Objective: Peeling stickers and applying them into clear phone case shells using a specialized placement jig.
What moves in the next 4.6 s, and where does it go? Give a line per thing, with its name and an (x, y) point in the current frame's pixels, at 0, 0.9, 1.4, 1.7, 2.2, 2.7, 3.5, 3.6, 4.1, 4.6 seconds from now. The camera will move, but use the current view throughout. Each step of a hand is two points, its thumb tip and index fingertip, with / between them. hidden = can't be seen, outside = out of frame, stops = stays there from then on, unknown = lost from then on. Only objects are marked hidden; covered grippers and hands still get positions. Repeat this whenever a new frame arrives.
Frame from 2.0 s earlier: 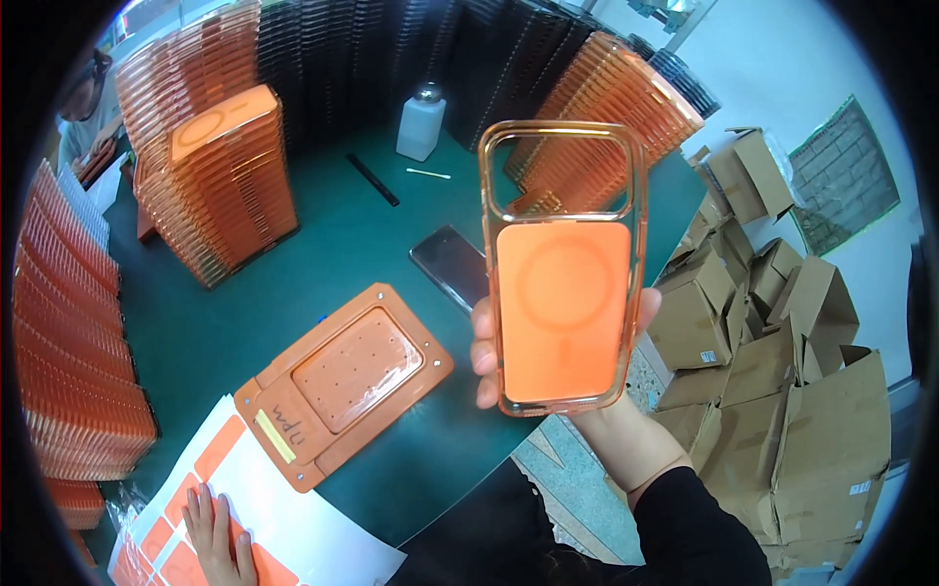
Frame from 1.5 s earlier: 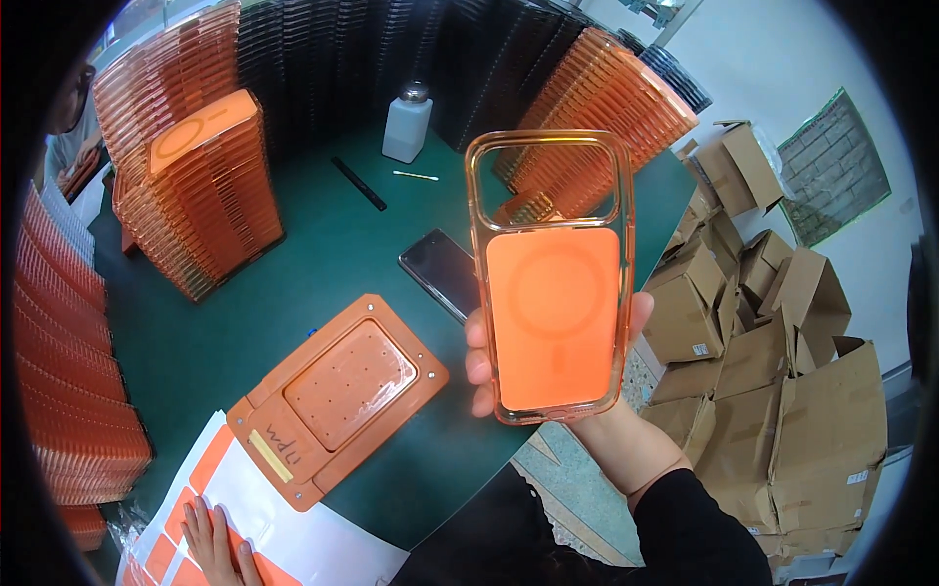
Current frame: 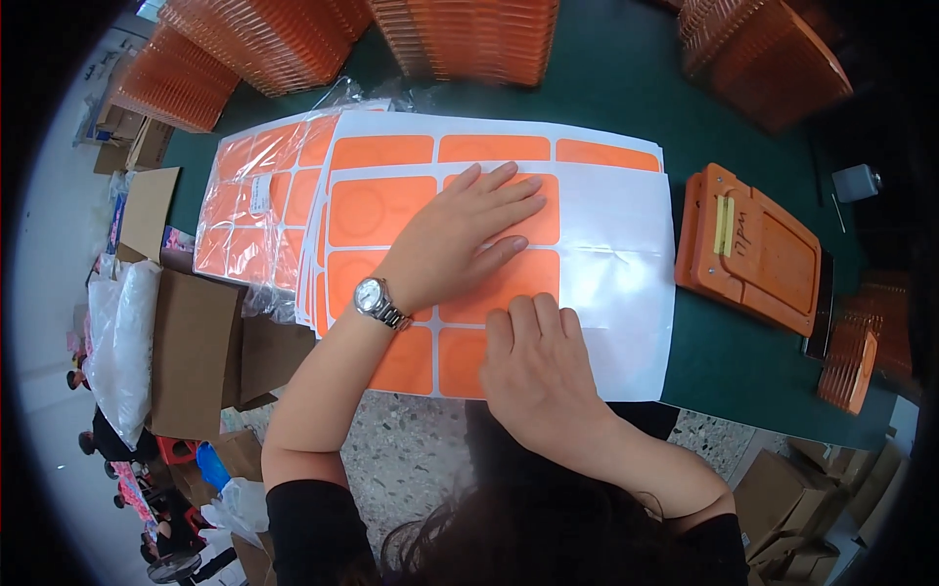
clear phone case with orange panel: (807, 51) (807, 51) (807, 51) (800, 30) (829, 94) (782, 181) (747, 252) (745, 252) (756, 258) (886, 315)
white sticker backing sheet: (499, 281) (602, 274) stops
orange rectangular sticker: (477, 362) (794, 288) (779, 267) (778, 270) (777, 261) (784, 270) hidden hidden hidden (886, 330)
left hand: (521, 244)/(540, 200) (710, 63)/(721, 24) (762, 16)/outside (758, 1)/outside (743, 39)/(735, 24) (705, 174)/(703, 161) (689, 255)/(673, 164) (703, 254)/(673, 162) (697, 273)/(735, 176) (723, 244)/(727, 77)
right hand: (509, 356)/(506, 342) (804, 329)/(820, 311) (779, 325)/(792, 300) (779, 330)/(791, 305) (769, 306)/(782, 306) (789, 296)/(792, 309) (811, 246)/(796, 245) (807, 250)/(793, 244) (788, 321)/(813, 247) (904, 375)/(874, 277)

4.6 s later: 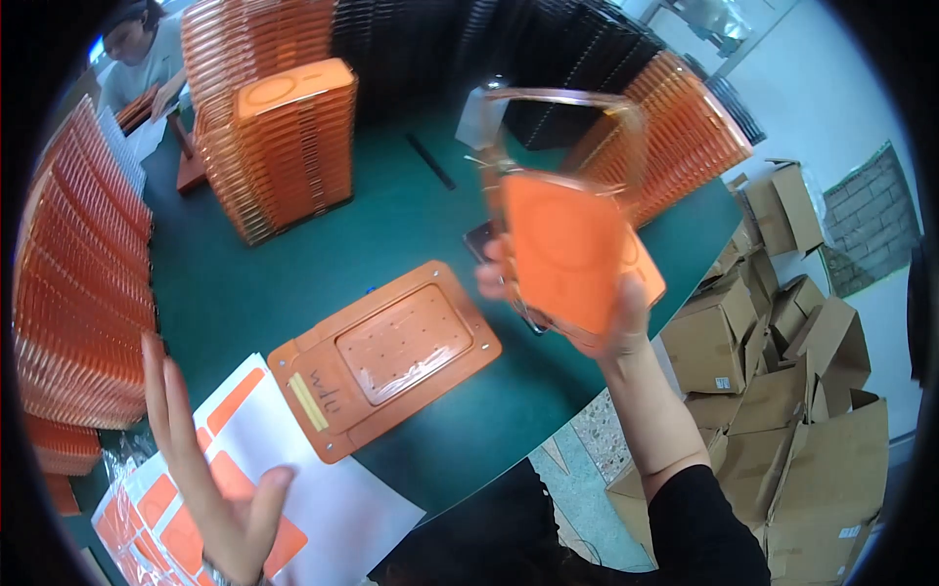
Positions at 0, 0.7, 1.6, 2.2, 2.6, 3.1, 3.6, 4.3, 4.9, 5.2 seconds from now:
clear phone case with orange panel: (565, 223) (640, 274) (616, 236) (623, 246) stops
white sticker backing sheet: (286, 505) (286, 505) (286, 505) (264, 547) (269, 529) (263, 542) (267, 538) (283, 506) stops
orange rectangular sticker: (565, 256) (632, 311) hidden hidden hidden hidden hidden hidden hidden hidden
orange rectangular sticker: outside outside outside outside outside outside outside (391, 332) (393, 351) (389, 350)
left hand: (283, 460)/(160, 362) (319, 555)/(282, 523) (320, 554)/(283, 521) outside/(358, 582) outside outside outside outside (193, 156)/(190, 114) (216, 144)/(206, 120)
right hand: (634, 280)/(512, 212) (717, 303)/(575, 261) (599, 261)/(634, 221) (381, 551)/(347, 538) (328, 580)/(290, 568) outside outside (440, 271)/(419, 266) (428, 293)/(417, 288) (442, 311)/(418, 300)

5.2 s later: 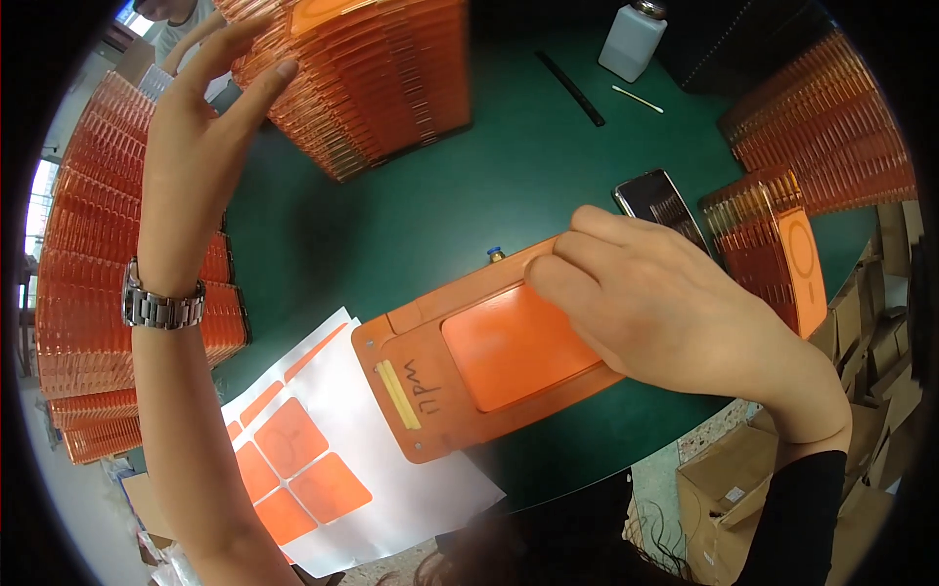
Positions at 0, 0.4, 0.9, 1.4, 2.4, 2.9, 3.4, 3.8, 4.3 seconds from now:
clear phone case with orange panel: (337, 13) (326, 7) (494, 332) (502, 337) (494, 361) (786, 328) (815, 336) (829, 213) (799, 261)
orange rectangular sticker: (525, 344) (528, 342) hidden hidden hidden (787, 395) (815, 399) hidden hidden
left hand: (286, 68)/(273, 43) (236, 91)/(235, 74) (426, 415)/(419, 414) (418, 411)/(348, 337) (454, 456)/(282, 323) (408, 524)/(396, 496) (418, 527)/(405, 500) (427, 496)/(410, 466) (407, 537)/(430, 539)
right hand: (599, 300)/(573, 284) (659, 223)/(634, 211) (613, 263)/(595, 235) (581, 249)/(584, 260) (551, 409)/(509, 275) (868, 400)/(729, 307) (881, 407)/(769, 312) (824, 256)/(845, 211) (799, 290)/(823, 229)

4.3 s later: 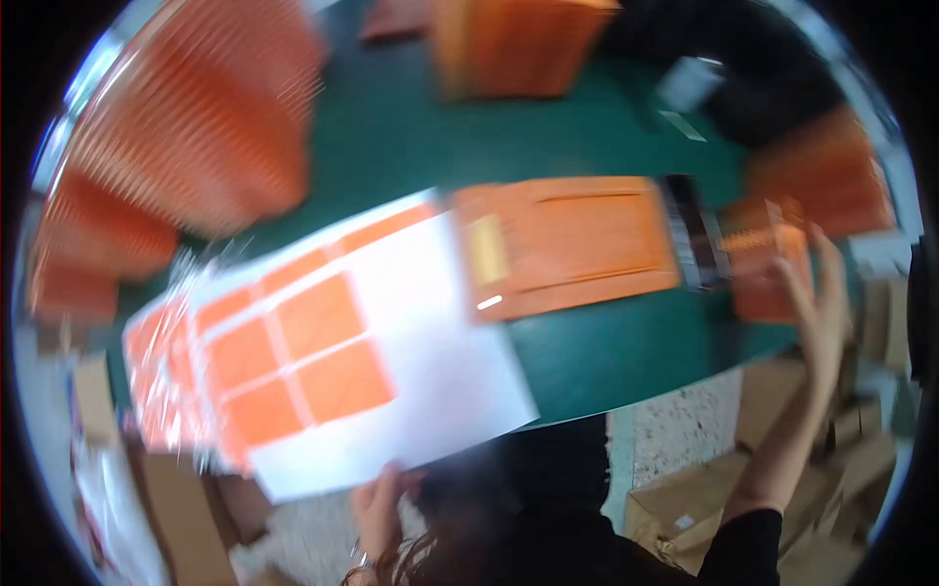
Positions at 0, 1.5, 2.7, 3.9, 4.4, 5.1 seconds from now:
clear phone case with orange panel: outside outside outside (572, 229) (567, 238) (585, 242)
white sticker backing sheet: (367, 359) (372, 415) (402, 374) stops
orange rectangular sticker: (345, 381) (345, 434) (603, 237) hidden hidden hidden
left hand: (390, 463)/(411, 472) (423, 474)/(421, 448) (311, 188)/(324, 184) (500, 308)/(499, 259) (500, 295)/(439, 204) (512, 302)/(510, 191)
right hand: (789, 270)/(810, 234) (407, 459)/(391, 443) (629, 198)/(639, 199) (659, 201)/(644, 194) (642, 194)/(631, 200) (610, 291)/(601, 197)

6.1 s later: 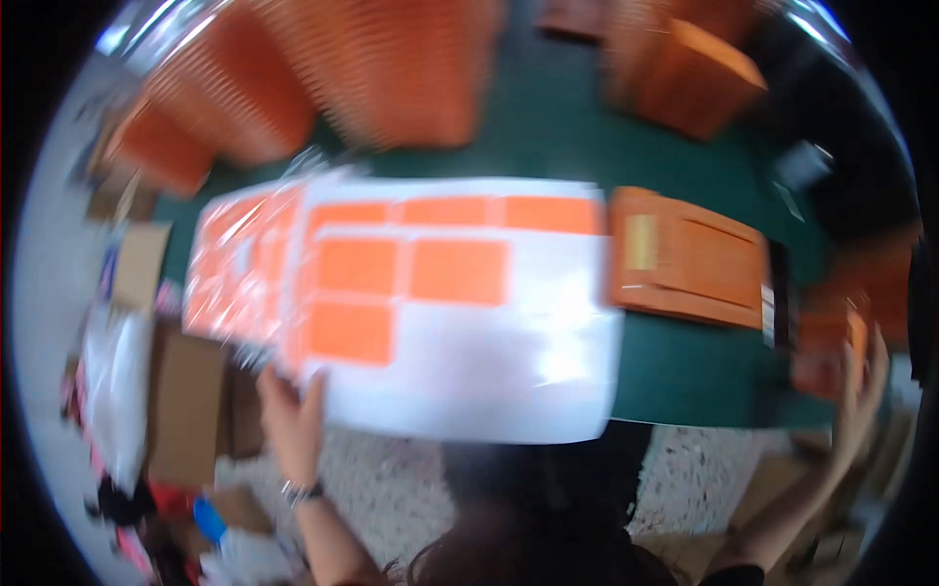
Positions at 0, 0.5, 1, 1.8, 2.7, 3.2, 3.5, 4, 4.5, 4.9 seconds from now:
clear phone case with orange panel: (714, 53) (714, 53) (714, 53) (714, 53) (714, 53) (714, 53) (700, 57) (697, 232) (695, 260) (690, 263)
white sticker backing sheet: (458, 337) (458, 345) (457, 357) (458, 361) (517, 348) stops
orange rectangular sticker: (351, 333) (351, 333) (350, 386) (354, 390) (719, 258) (691, 276) (691, 271) (733, 297) hidden hidden
left hand: (312, 378)/(282, 366) (347, 428)/(347, 408) (368, 434)/(373, 424) (365, 428)/(371, 416) (338, 282)/(309, 222) (648, 66)/(648, 27) (646, 44)/(635, 37) (614, 253)/(611, 241) (629, 296)/(638, 229) (626, 281)/(596, 197)
right hand: (852, 355)/(872, 330) (425, 408)/(399, 373) (394, 422)/(370, 404) (386, 410)/(381, 404) (742, 223)/(751, 217) (717, 244)/(719, 237) (729, 251)/(728, 241) (772, 262)/(763, 246) (743, 240)/(731, 261) (740, 253)/(734, 252)

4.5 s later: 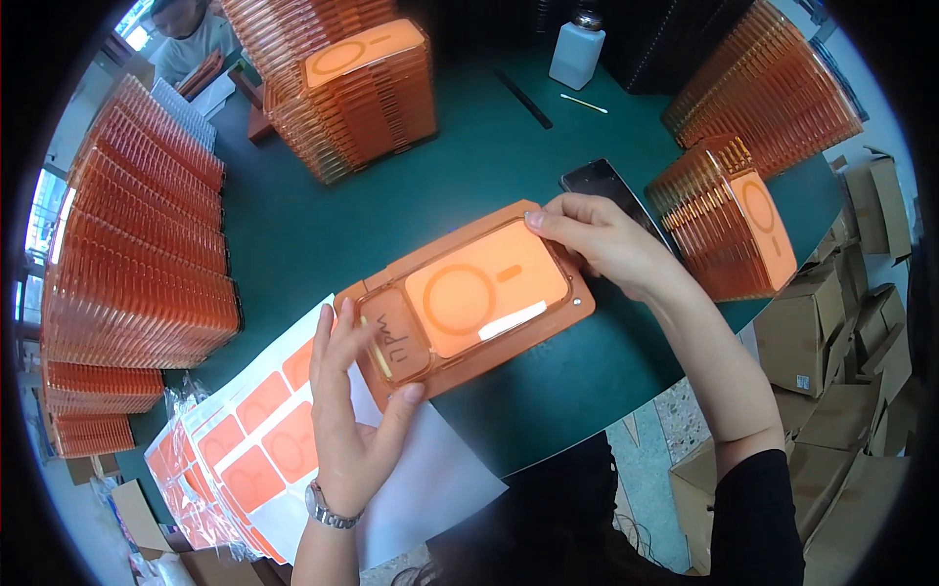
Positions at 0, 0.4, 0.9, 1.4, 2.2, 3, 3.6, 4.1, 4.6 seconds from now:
clear phone case with orange panel: (462, 297) (462, 301) (465, 304) (755, 127) (711, 332) (711, 332) (711, 332) (711, 332) hidden
white sticker backing sheet: (374, 476) (374, 476) (374, 476) (374, 476) (348, 485) (361, 500) (351, 524) (359, 524) (348, 513)
orange rectangular sticker: (252, 479) (252, 479) (252, 479) (252, 479) (252, 479) (252, 479) (305, 529) (295, 524) (267, 406)
left hand: (412, 386)/(369, 326) (401, 374)/(335, 305) (419, 386)/(361, 281) (391, 443)/(300, 345) (348, 529)/(310, 510) (319, 565)/(316, 551) (322, 575)/(307, 564) (311, 568)/(305, 569) (246, 557)/(248, 544)
right hand: (527, 211)/(536, 237) (528, 233)/(536, 222) (534, 330)/(492, 215) (734, 179)/(776, 123) (413, 519)/(366, 490) (423, 515)/(389, 508) (331, 568)/(303, 560) (314, 555)/(296, 554) (269, 445)/(272, 438)

